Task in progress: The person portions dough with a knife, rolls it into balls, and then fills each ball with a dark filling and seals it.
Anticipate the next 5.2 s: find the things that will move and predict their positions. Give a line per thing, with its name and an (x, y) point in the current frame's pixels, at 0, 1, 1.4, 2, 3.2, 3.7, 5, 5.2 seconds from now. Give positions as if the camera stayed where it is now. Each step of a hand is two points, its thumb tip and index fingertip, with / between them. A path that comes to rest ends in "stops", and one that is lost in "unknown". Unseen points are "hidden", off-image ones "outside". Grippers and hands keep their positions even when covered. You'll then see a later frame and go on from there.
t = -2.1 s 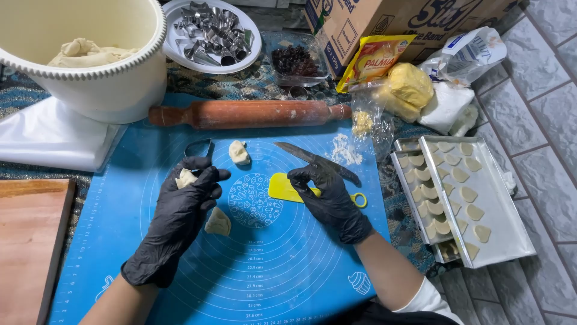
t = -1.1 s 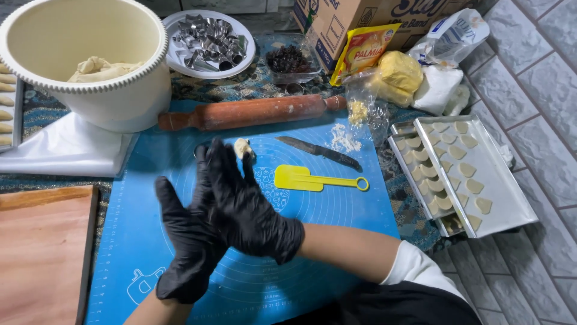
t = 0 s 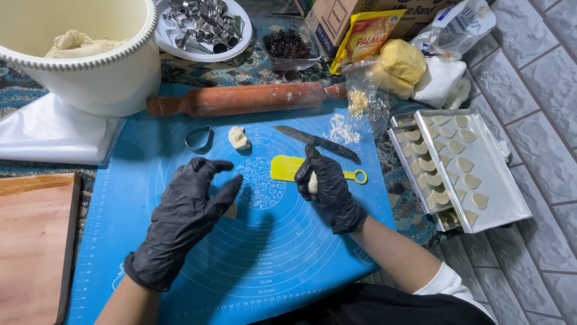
larger dough ball: (313, 183) (280, 193) (273, 190) (260, 185) (260, 185) (267, 185) (213, 187) (213, 187)
small dough ball: (231, 211) (216, 197) (211, 191) hidden (220, 162) (230, 159) stops
pale dough piece: (238, 138) (238, 138) (238, 138) (238, 138) hidden (289, 205) stops
left hand: (242, 190)/(235, 165) (194, 156)/(220, 161) (216, 155)/(233, 175) (227, 171)/(225, 153) (227, 172)/(229, 147) (264, 195)/(274, 172) (272, 207)/(297, 191) (271, 206)/(296, 191)
right hand: (306, 149)/(295, 176) (260, 193)/(272, 191) (260, 187)/(269, 193) (249, 161)/(242, 150) (326, 129)/(328, 158) (297, 215)/(280, 197) (364, 109)/(359, 91) (362, 110)/(363, 92)

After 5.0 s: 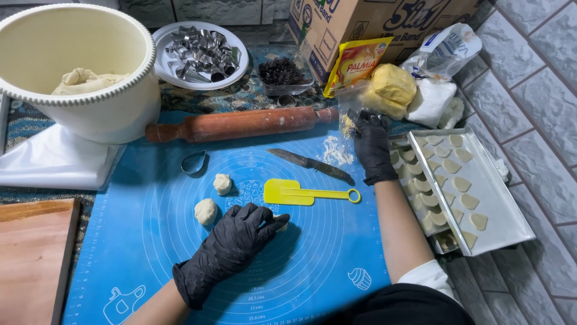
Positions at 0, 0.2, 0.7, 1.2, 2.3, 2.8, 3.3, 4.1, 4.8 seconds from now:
pale dough piece: (281, 224) (281, 224) (280, 224) (274, 223) (265, 221) (263, 212) (261, 206) (257, 217) (249, 217)
pinch of yellow butter: hidden hidden hidden hidden (310, 177) (298, 187) (292, 185) (289, 202) (289, 201)
left hand: (264, 230)/(288, 214) (263, 229)/(286, 214) (264, 228)/(285, 214) (267, 230)/(265, 203) (267, 230)/(271, 202) (257, 215)/(264, 193) (261, 213)/(260, 187) (253, 210)/(264, 212) (255, 212)/(260, 207)
right hand: (357, 131)/(351, 115) (356, 132)/(355, 115) (367, 120)/(371, 114) (343, 150)/(342, 142) (308, 177)/(303, 175) (299, 188)/(297, 181) (299, 184)/(294, 177) (292, 201)/(283, 195) (292, 200)/(285, 192)

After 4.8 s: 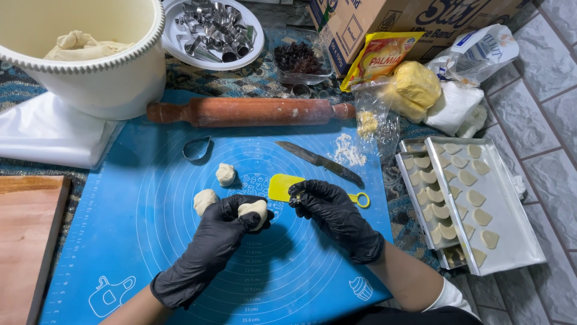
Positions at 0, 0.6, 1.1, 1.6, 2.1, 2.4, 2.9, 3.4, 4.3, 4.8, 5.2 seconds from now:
pale dough piece: (253, 213) (262, 215) (262, 211) (269, 202) (277, 211) (277, 211) (285, 215) (281, 215) (285, 221) stops
pinch of yellow butter: (297, 199) (292, 209) (290, 205) (293, 198) (283, 212) (283, 213) (282, 215) (282, 218) hidden hidden hidden
left hand: (260, 208)/(265, 202) (265, 212)/(272, 208) (265, 206)/(275, 202) (272, 207)/(279, 186) (281, 224)/(288, 197) (280, 223)/(290, 197) (275, 227)/(284, 202) (280, 225)/(289, 201) (276, 221)/(293, 204) (275, 219)/(295, 207) (278, 220)/(297, 207)
right hand: (300, 198)/(293, 188) (301, 209)/(287, 200) (298, 207)/(282, 195) (297, 196)/(290, 191) (283, 215)/(288, 205) (283, 213)/(282, 198) (282, 223)/(290, 181) (297, 213)/(300, 170) (288, 214)/(305, 167) (278, 225)/(296, 170) (280, 224)/(294, 167)

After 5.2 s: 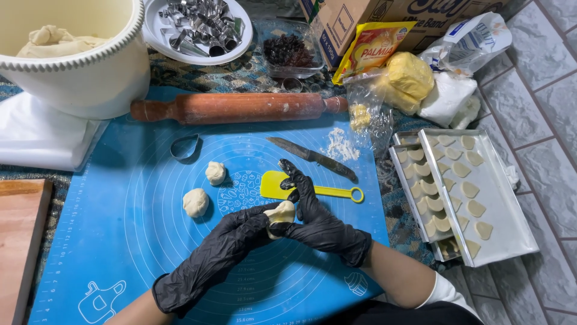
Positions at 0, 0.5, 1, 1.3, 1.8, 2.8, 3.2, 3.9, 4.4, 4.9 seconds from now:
pale dough piece: (280, 217) (277, 221) (264, 209) (262, 203) (263, 212) (299, 202) (273, 220) (277, 210) (276, 216) (264, 210)
left hand: (269, 219)/(289, 205) (260, 217)/(284, 209) (257, 211)/(272, 194) (260, 219)/(267, 191) (259, 219)/(268, 195) (263, 220)/(280, 215) (275, 223)/(281, 207) (265, 224)/(270, 205) (267, 221)/(272, 206) (255, 208)/(260, 206)
right hand: (272, 222)/(286, 164) (276, 233)/(285, 162) (300, 193)/(288, 169) (305, 205)/(277, 190) (281, 238)/(264, 196) (302, 203)/(297, 199) (276, 217)/(269, 206) (284, 213)/(282, 200) (281, 222)/(281, 210) (283, 216)/(272, 198)

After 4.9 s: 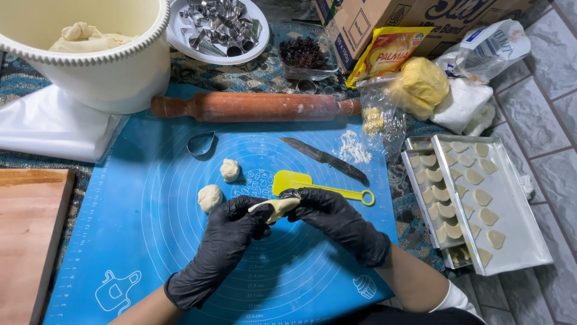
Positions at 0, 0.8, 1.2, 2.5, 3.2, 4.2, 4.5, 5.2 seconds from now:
pale dough piece: (276, 209) (294, 209) (289, 197) (286, 212) (281, 210) (288, 215) (287, 221) (291, 206)
left hand: (267, 206)/(272, 204) (269, 205)/(278, 204) (263, 202)/(270, 192) (274, 217)/(278, 192) (271, 213)/(274, 209) (278, 221)/(279, 209) (272, 221)/(279, 206) (289, 225)/(283, 202)
right hand: (294, 215)/(284, 197) (310, 202)/(304, 192) (308, 193)/(308, 187) (294, 214)/(293, 203) (284, 224)/(287, 199) (298, 225)/(287, 204) (295, 214)/(283, 219) (302, 207)/(297, 191)

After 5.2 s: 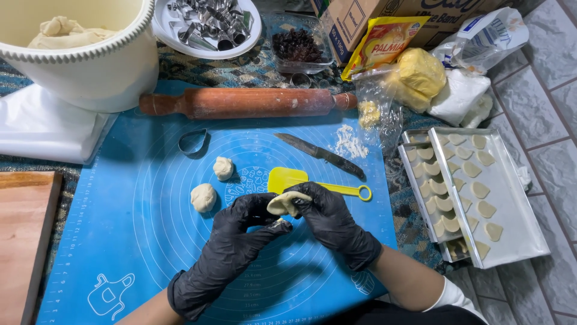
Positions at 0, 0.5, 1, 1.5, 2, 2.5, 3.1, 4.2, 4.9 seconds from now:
pale dough piece: (287, 203) (279, 216) (284, 203) (266, 217) (277, 205) (269, 222) (276, 196) (276, 210) (269, 214)
left hand: (284, 223)/(278, 200) (273, 223)/(278, 206) (271, 214)/(276, 192) (274, 216)/(269, 206) (272, 209)/(274, 196) (277, 228)/(276, 209) (258, 204)/(270, 191) (277, 212)/(281, 201) (254, 214)/(260, 217)
right hand: (298, 204)/(293, 188) (287, 217)/(279, 206) (296, 203)/(282, 192) (285, 220)/(277, 206) (289, 211)/(279, 203) (285, 219)/(284, 205) (295, 201)/(291, 176) (294, 217)/(291, 203) (293, 212)/(286, 202)

